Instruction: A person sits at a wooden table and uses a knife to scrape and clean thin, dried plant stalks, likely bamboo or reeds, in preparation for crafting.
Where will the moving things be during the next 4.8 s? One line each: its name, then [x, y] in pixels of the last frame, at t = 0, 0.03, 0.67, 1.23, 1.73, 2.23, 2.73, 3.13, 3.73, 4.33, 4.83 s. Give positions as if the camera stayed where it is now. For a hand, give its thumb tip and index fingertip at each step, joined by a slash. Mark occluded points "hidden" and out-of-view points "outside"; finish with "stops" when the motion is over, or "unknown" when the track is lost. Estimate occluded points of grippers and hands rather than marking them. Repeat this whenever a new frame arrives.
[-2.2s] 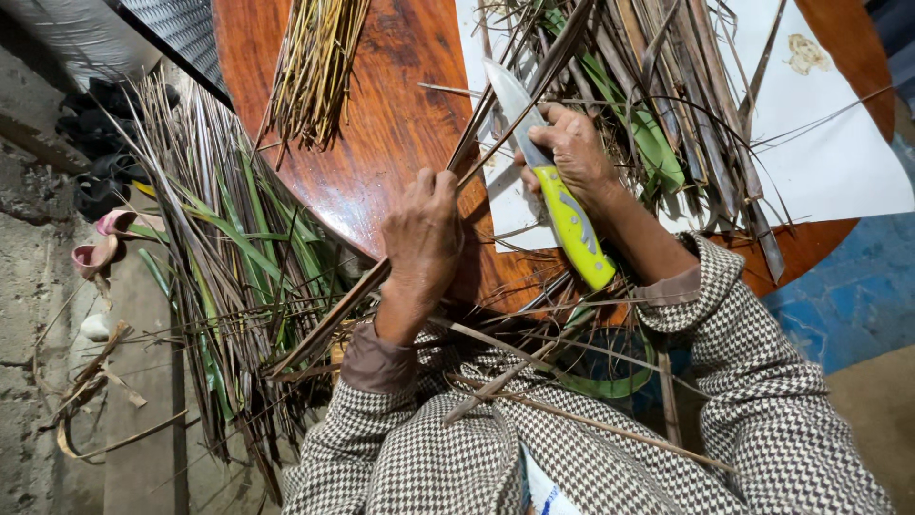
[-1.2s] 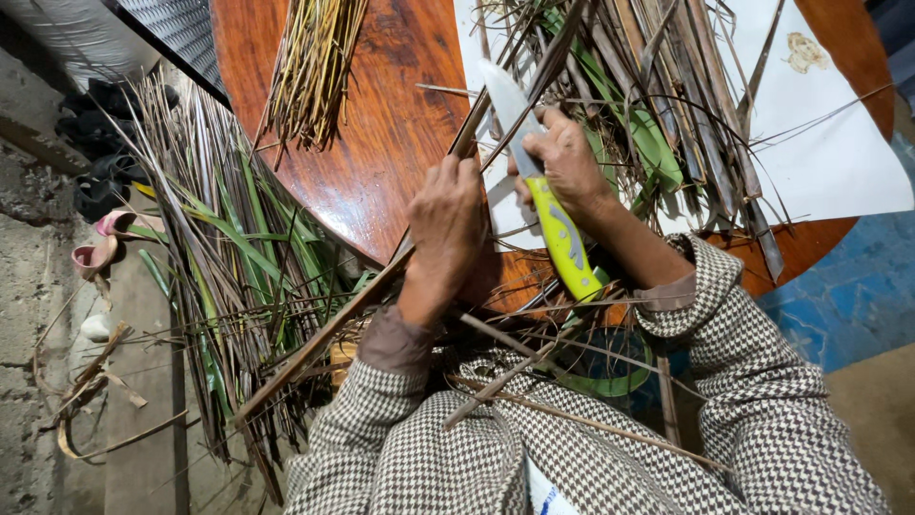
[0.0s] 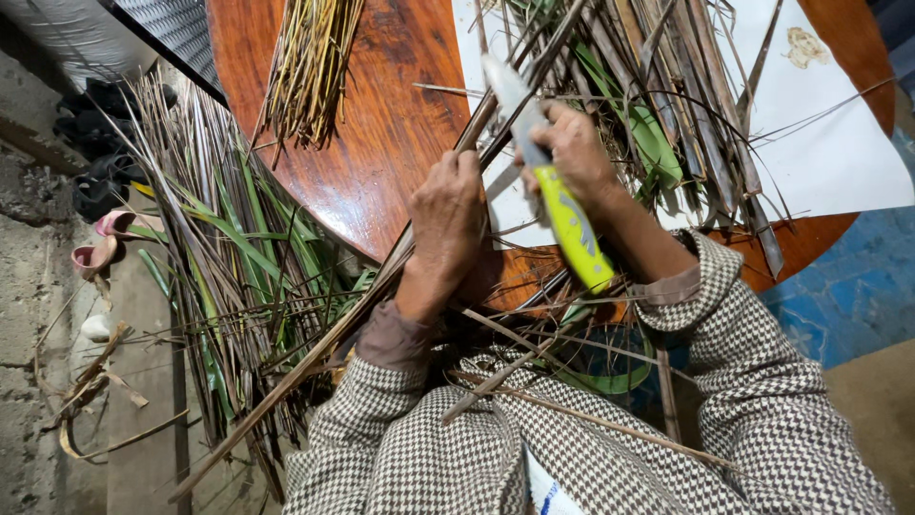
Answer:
knife with lime-green handle: [546, 172] [550, 166] [562, 151] [593, 127] [564, 150] [588, 130] [567, 145] [569, 144] [587, 129] [562, 155] [577, 139]
long dried stalk with brown leaf sheath: [440, 212] [439, 215] [472, 173] [466, 154] [479, 157] stops
thin split dried stalk: [475, 126] [478, 123] [448, 153] [433, 149] [415, 136] [418, 144] [394, 135] stops
left hand: [464, 177]/[470, 179] [459, 182]/[466, 182] [513, 119]/[514, 119] [482, 132]/[506, 118] [527, 113]/[525, 103] [498, 127]/[515, 106] [523, 117]/[520, 107] [509, 120]/[516, 113] [499, 126]/[514, 111] [522, 121]/[523, 118] [500, 124]/[511, 121]
right hand: [530, 133]/[519, 119] [536, 127]/[524, 114] [549, 105]/[542, 88] [579, 89]/[579, 83] [550, 109]/[543, 95] [576, 91]/[571, 81] [554, 101]/[547, 94] [561, 100]/[554, 83] [575, 87]/[564, 82] [546, 112]/[539, 104] [569, 97]/[557, 88]

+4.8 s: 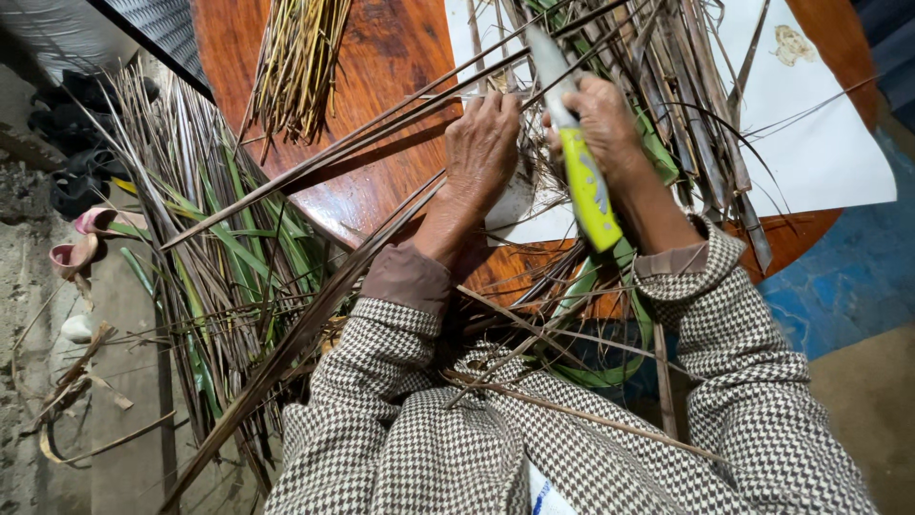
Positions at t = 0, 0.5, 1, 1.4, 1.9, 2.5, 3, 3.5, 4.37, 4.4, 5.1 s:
knife with lime-green handle: [570, 136] [571, 137] [551, 160] [575, 134] [563, 146] [562, 148] [558, 151] [580, 133] [569, 147] [568, 148] [569, 160]
left hand: [494, 121]/[505, 117] [491, 124]/[507, 118] [513, 128]/[509, 123] [487, 125]/[503, 115] [492, 123]/[507, 117] [493, 127]/[507, 118] [503, 123]/[507, 124] [485, 126]/[498, 126] [477, 119]/[489, 118] [477, 120]/[489, 117] [474, 119]/[484, 100]
right hand: [563, 94]/[550, 84] [557, 96]/[548, 91] [536, 113]/[530, 108] [565, 92]/[554, 84] [548, 103]/[537, 98] [547, 106]/[538, 98] [548, 108]/[535, 102] [568, 94]/[557, 85] [548, 98]/[521, 75] [546, 102]/[517, 83] [541, 118]/[521, 109]

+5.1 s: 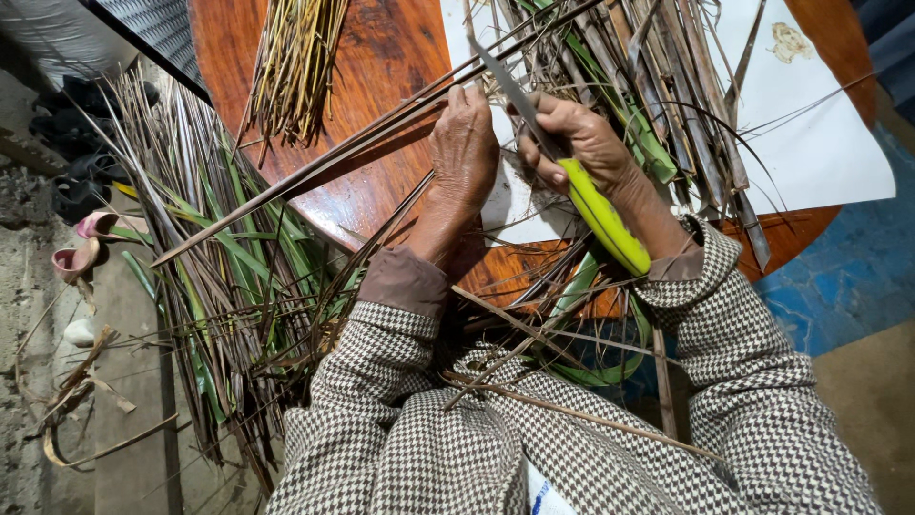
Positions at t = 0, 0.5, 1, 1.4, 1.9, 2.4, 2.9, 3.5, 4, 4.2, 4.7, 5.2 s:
knife with lime-green handle: [565, 160] [566, 160] [580, 151] [584, 142] [566, 163] [584, 142] [608, 121] [596, 131] [582, 146] [606, 122] [577, 152] [574, 163]
long dried stalk with brown leaf sheath: [463, 142] [470, 142] [467, 141] [468, 140] [468, 139] [472, 138] [475, 136] [478, 134] [481, 131] [484, 126] [492, 116] [501, 113]
left hand: [470, 119]/[480, 101] [487, 117]/[495, 108] [482, 119]/[492, 115] [484, 118]/[492, 116] [489, 117]/[495, 113] [492, 116]/[497, 117] [495, 115]/[496, 119] [494, 115]/[496, 118] [492, 116]/[498, 112] [496, 116]/[496, 118] [491, 119]/[497, 115] [488, 119]/[494, 118]
right hand: [536, 118]/[516, 110] [538, 120]/[513, 98] [544, 112]/[525, 86] [557, 98]/[535, 78] [537, 128]/[513, 111] [559, 103]/[548, 88] [593, 81]/[581, 61] [575, 93]/[560, 76] [557, 110]/[543, 96] [594, 85]/[583, 68] [550, 117]/[534, 105] [542, 127]/[526, 115]

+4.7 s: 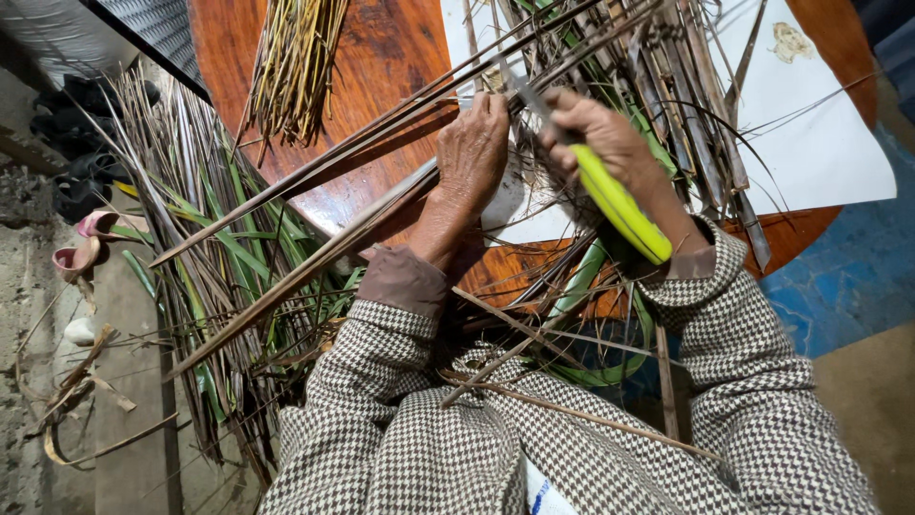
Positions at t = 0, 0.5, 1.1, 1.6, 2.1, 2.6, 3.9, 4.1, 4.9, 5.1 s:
knife with lime-green handle: [579, 150] [575, 161] [595, 141] [590, 139] [589, 140] [593, 146] [575, 147] [596, 130] [555, 160] [558, 156]
long dried stalk with brown leaf sheath: [493, 114] [502, 112] [514, 106] [533, 97] [534, 92] [527, 83] [547, 102] [556, 96] [535, 104] [543, 98]
left hand: [492, 118]/[499, 113] [489, 118]/[496, 116] [508, 119]/[494, 117] [497, 116]/[503, 105] [470, 121]/[493, 96] [461, 115]/[476, 110] [504, 128]/[518, 119] [500, 123]/[510, 112] [494, 131]/[504, 125] [501, 138]/[514, 124]
right hand: [552, 115]/[536, 103] [544, 126]/[528, 114] [565, 108]/[558, 97] [573, 103]/[560, 87] [583, 98]/[573, 93] [571, 108]/[569, 75] [550, 96]/[559, 89] [565, 83]/[580, 71] [537, 130]/[531, 122] [527, 104]/[534, 128]

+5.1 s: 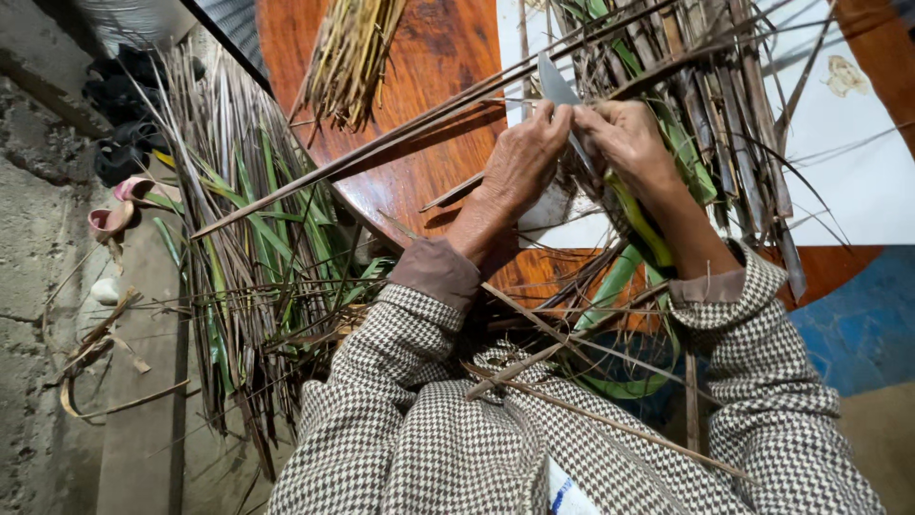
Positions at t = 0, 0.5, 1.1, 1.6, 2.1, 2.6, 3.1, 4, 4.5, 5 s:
knife with lime-green handle: [603, 163] [651, 132] [632, 154] [622, 164] [630, 156] [619, 159] [614, 157] [613, 148] [610, 158] [597, 172]
long dried stalk with brown leaf sheath: [595, 104] [621, 90] [624, 94] [620, 98] [617, 94] [618, 94] [604, 84] [594, 80] [589, 86] [575, 85]
left hand: [547, 140]/[562, 127] [547, 120]/[541, 116] [535, 129]/[533, 136] [537, 129]/[533, 139] [535, 141]/[516, 152] [534, 140]/[520, 148] [538, 134]/[547, 150] [566, 99]/[566, 117] [573, 105]/[566, 117] [570, 83]/[575, 98]
right hand: [579, 108]/[582, 132] [633, 82]/[627, 96] [607, 122]/[619, 129] [593, 140]/[609, 138] [601, 133]/[616, 129] [592, 140]/[613, 136] [583, 139]/[592, 122] [580, 118]/[589, 117] [578, 134]/[590, 134] [554, 159]/[566, 143]

